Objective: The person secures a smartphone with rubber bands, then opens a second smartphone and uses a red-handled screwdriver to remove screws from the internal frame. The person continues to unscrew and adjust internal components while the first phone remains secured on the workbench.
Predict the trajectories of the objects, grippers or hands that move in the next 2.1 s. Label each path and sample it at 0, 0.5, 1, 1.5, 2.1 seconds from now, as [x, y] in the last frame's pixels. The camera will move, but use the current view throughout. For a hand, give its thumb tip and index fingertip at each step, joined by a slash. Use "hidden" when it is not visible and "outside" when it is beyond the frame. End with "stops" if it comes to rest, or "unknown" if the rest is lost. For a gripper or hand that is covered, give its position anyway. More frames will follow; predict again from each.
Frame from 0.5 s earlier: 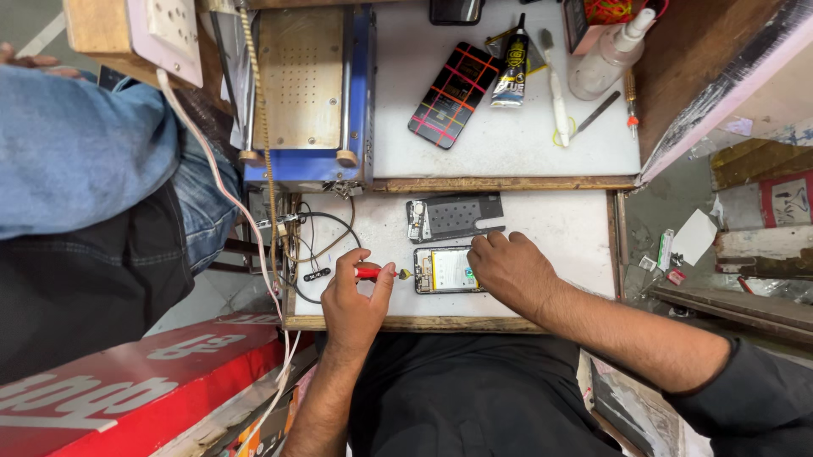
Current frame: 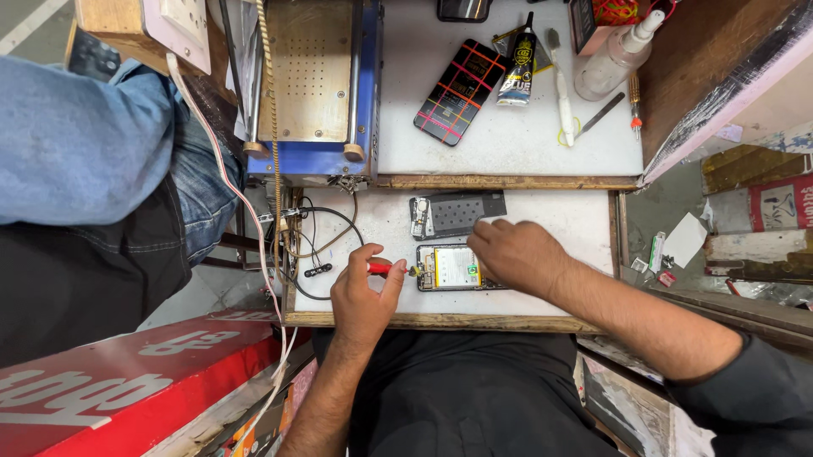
red-handled screwdriver: [382, 268] [461, 244] [486, 242] [488, 243] hidden
left hand: [402, 264]/[378, 248] [474, 248]/[464, 226] [488, 246]/[492, 219] [490, 247]/[498, 219] [497, 237]/[520, 220]
right hand: [482, 257]/[482, 245] [488, 215]/[492, 204] [520, 248]/[517, 239] stops

